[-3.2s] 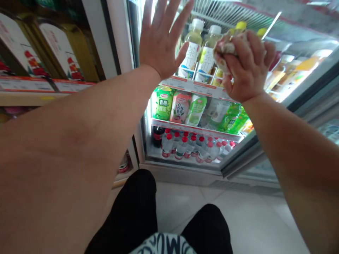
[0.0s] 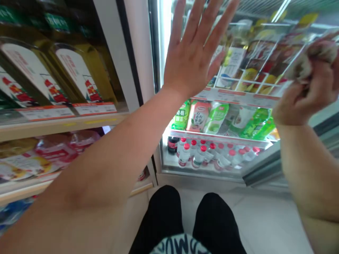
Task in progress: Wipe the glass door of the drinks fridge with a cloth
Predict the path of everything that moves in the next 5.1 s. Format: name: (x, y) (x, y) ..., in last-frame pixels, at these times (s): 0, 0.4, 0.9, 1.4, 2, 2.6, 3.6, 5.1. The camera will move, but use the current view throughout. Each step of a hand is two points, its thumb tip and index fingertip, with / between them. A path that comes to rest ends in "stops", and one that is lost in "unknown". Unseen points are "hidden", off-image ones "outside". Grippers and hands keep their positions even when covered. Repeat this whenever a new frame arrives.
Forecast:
crumpled beige and pink patterned cloth: (313, 61) (282, 77) (298, 34) (284, 51) (262, 67) (304, 47) (255, 59) outside
left hand: (217, 54)/(237, 1) (219, 56)/(228, 10) (214, 56)/(230, 12) (214, 55)/(224, 12) (215, 56)/(224, 12) (220, 56)/(227, 13) (221, 55)/(229, 15) outside
right hand: (301, 79)/(303, 60) (270, 96)/(272, 76) (276, 65)/(285, 33) (265, 78)/(278, 43) (253, 87)/(254, 62) (273, 78)/(289, 46) (245, 82)/(249, 50) (292, 66)/(313, 24)

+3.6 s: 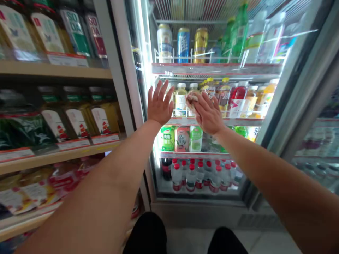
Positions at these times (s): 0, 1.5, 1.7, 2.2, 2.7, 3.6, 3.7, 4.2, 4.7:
crumpled beige and pink patterned cloth: (194, 102) (182, 76) (187, 78) (199, 83) (181, 67) (180, 67) (193, 85) (191, 81) (189, 77)
left hand: (176, 102)/(176, 87) (189, 82)/(194, 68) (199, 96)/(207, 82) (203, 102)/(210, 86) (184, 79)/(179, 54) (184, 85)/(183, 65) (191, 98)/(196, 81) (189, 94)/(193, 77) (187, 92)/(195, 76)
right hand: (194, 113)/(190, 98) (217, 102)/(215, 85) (215, 101)/(214, 85) (215, 101)/(213, 85) (216, 101)/(214, 85) (216, 105)/(212, 91) stops

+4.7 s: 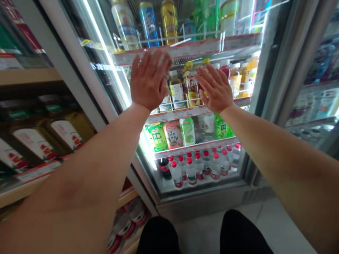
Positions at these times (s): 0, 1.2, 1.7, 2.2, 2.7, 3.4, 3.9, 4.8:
crumpled beige and pink patterned cloth: (162, 62) (166, 70) (153, 56) (179, 56) (167, 52) (171, 73) (173, 86) (183, 84)
left hand: (164, 81)/(169, 59) (167, 90)/(176, 72) (156, 75)/(159, 49) (179, 70)/(190, 53) (169, 74)/(179, 55) (175, 99)/(189, 91) (167, 96)/(180, 87) (174, 95)/(188, 89)

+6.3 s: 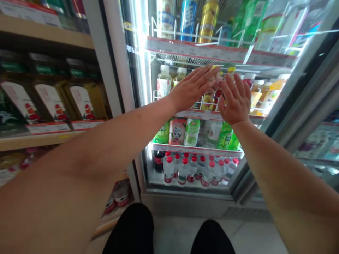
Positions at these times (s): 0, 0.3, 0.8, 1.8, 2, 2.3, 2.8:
crumpled beige and pink patterned cloth: (216, 78) (216, 80) (224, 83) (214, 87) (218, 87) (217, 94) (207, 75)
left hand: (205, 88)/(217, 81) (211, 87)/(220, 82) (216, 87)/(226, 79) (202, 93)/(219, 73) (183, 85)/(190, 61) stops
right hand: (221, 98)/(218, 81) (221, 97)/(218, 82) (221, 98)/(228, 76) (220, 99)/(215, 88) (219, 104)/(216, 91) (212, 113)/(214, 101) (204, 92)/(199, 77)

